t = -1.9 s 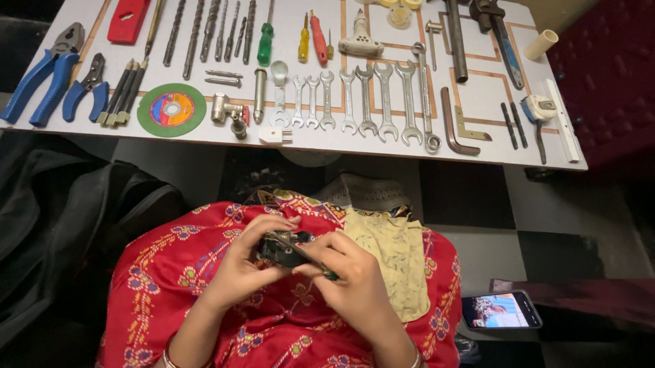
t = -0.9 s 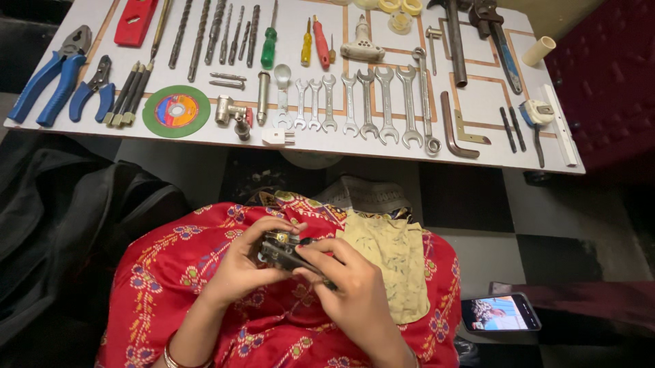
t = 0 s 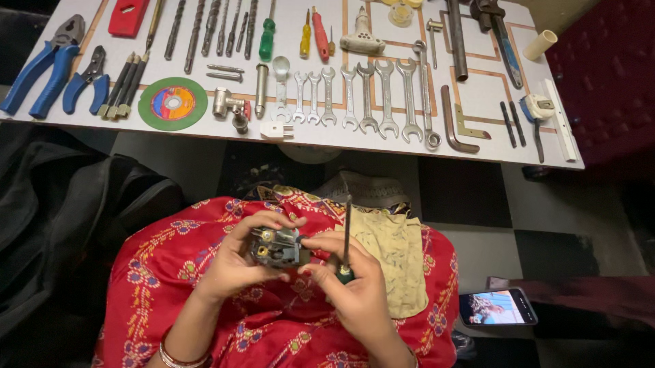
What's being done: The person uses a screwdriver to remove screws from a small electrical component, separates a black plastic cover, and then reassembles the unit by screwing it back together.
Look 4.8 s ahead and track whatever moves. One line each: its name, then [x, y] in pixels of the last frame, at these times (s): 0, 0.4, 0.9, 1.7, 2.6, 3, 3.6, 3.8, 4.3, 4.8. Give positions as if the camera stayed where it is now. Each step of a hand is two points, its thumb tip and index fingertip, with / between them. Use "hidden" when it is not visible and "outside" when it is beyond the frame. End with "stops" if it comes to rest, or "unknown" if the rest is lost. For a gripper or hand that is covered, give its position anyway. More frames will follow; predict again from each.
small black electrical component with brass terminals: [279, 248] [284, 250] [285, 249] [281, 248] [283, 248] [292, 244] [296, 240] [290, 240] [291, 250] [290, 246]
green-handled screwdriver: [346, 250] [350, 248] [340, 255] [312, 258] [317, 259] [344, 244] [323, 239] [338, 250] [336, 250] [305, 259]
left hand: [285, 279]/[278, 229] [288, 280]/[284, 227] [291, 278]/[288, 225] [290, 275]/[289, 230] [292, 269]/[291, 230] [293, 265]/[296, 229] [293, 260]/[293, 225] [297, 259]/[289, 220] [304, 274]/[296, 228] [295, 266]/[288, 225]
right hand: [310, 270]/[306, 245] [318, 268]/[314, 242] [308, 267]/[307, 243] [311, 267]/[307, 243] [305, 265]/[308, 244] [313, 253]/[317, 229] [308, 252]/[315, 220] [310, 252]/[315, 227] [309, 264]/[313, 244] [291, 283]/[299, 238]

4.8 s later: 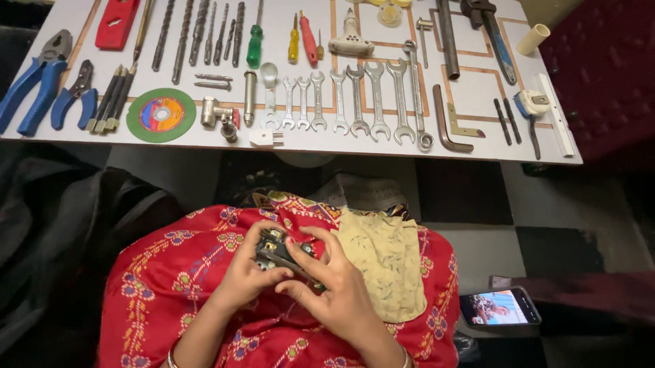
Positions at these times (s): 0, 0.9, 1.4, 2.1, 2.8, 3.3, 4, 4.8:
small black electrical component with brass terminals: [281, 252] [290, 254] [279, 231] [271, 231] [274, 232] [282, 232] [282, 235] [287, 239]
green-handled screwdriver: [293, 267] [333, 266] [361, 241] [374, 263] [363, 276] stops
left hand: [287, 272]/[280, 231] [287, 271]/[272, 210] [270, 235]/[280, 215] [264, 233]/[267, 216] [267, 235]/[271, 216] [286, 253]/[279, 222] [287, 261]/[280, 225] [280, 244]/[286, 225]
right hand: [282, 290]/[288, 245] [297, 273]/[302, 242] [337, 256]/[341, 235] [356, 292]/[355, 284] [343, 297]/[341, 294] [304, 262]/[305, 251] [301, 255]/[301, 247] [305, 242]/[298, 227]

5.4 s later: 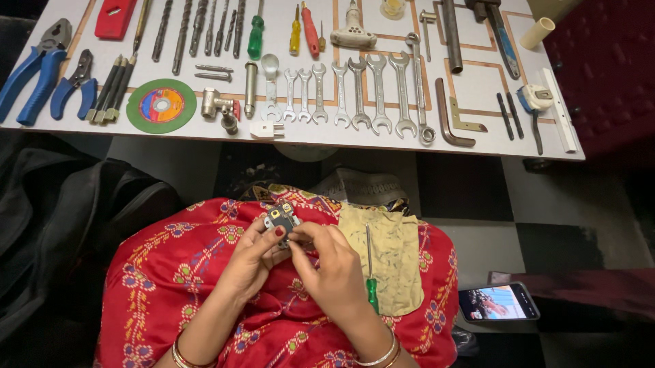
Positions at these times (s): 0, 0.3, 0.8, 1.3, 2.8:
right hand: [292, 246]/[298, 226] [292, 246]/[294, 229] [291, 246]/[295, 214] [292, 243]/[301, 209] [289, 245]/[299, 206]

